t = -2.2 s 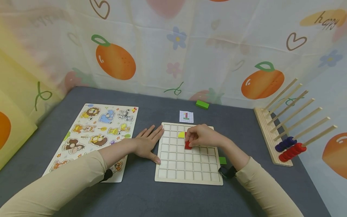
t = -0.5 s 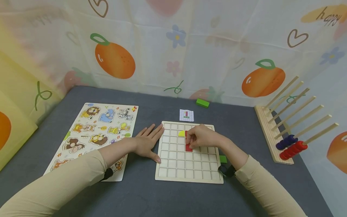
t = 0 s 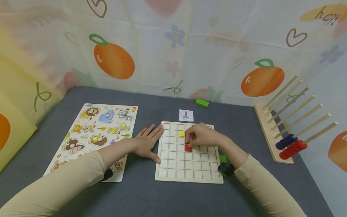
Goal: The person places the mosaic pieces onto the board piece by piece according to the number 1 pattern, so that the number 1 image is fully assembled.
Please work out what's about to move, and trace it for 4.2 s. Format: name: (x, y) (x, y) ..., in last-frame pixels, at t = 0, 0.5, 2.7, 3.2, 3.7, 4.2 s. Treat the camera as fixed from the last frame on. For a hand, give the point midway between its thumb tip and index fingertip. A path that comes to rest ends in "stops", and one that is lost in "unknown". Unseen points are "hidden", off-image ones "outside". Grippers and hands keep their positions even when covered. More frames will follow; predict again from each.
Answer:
green square mosaic tile: (223, 159) (223, 159) (223, 158) (223, 155) (223, 149) (223, 148)
right hand: (185, 145) (191, 141) (220, 158) (219, 155) (220, 150) (219, 147)

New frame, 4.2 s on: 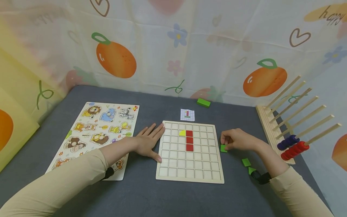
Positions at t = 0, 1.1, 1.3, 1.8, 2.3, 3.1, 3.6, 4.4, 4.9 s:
green square mosaic tile: (224, 148) (218, 143) (215, 143) (209, 144) (203, 144) (192, 145) (184, 148) (182, 155) (182, 155)
right hand: (220, 147) (214, 142) (212, 142) (206, 143) (200, 143) (189, 145) (181, 148) (178, 152) (178, 153)

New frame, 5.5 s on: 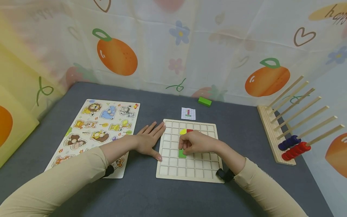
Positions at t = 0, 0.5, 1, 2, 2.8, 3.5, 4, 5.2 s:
right hand: (179, 151) (179, 152) (179, 151) (191, 139) (217, 137) (231, 147) (237, 153) (240, 160)

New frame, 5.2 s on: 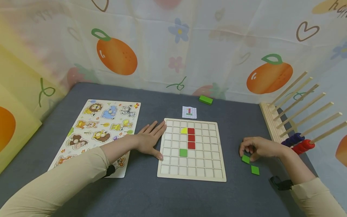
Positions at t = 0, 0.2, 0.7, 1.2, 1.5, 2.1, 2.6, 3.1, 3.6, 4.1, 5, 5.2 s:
green square mosaic tile: (246, 159) (243, 155) (241, 149) (235, 146) (232, 146) (219, 145) (207, 147) (200, 145) (195, 147) (193, 153) stops
right hand: (241, 159) (239, 155) (238, 149) (233, 148) (230, 147) (216, 148) (206, 148) (198, 146) (194, 150) (192, 154) stops

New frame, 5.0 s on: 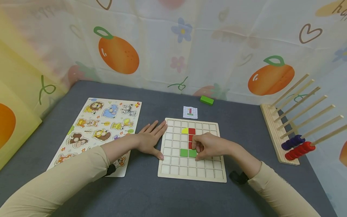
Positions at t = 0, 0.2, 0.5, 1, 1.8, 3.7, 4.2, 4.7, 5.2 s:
green square mosaic tile: (255, 171) (255, 171) (255, 171) (255, 171) (255, 171) (255, 171) (255, 171) (250, 167) (242, 161)
right hand: (191, 155) (192, 155) (192, 154) (195, 151) (216, 148) (251, 170) (251, 171) (245, 167) (237, 160)

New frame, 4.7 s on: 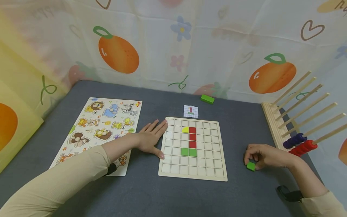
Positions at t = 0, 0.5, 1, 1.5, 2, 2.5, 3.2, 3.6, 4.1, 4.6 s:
green square mosaic tile: (251, 166) (243, 160) (238, 154) (229, 151) (221, 145) (213, 144) (203, 147) (201, 149) (201, 151) (201, 153)
right hand: (246, 166) (238, 159) (233, 155) (225, 152) (217, 145) (209, 144) (198, 146) (198, 147) (197, 149) (196, 151)

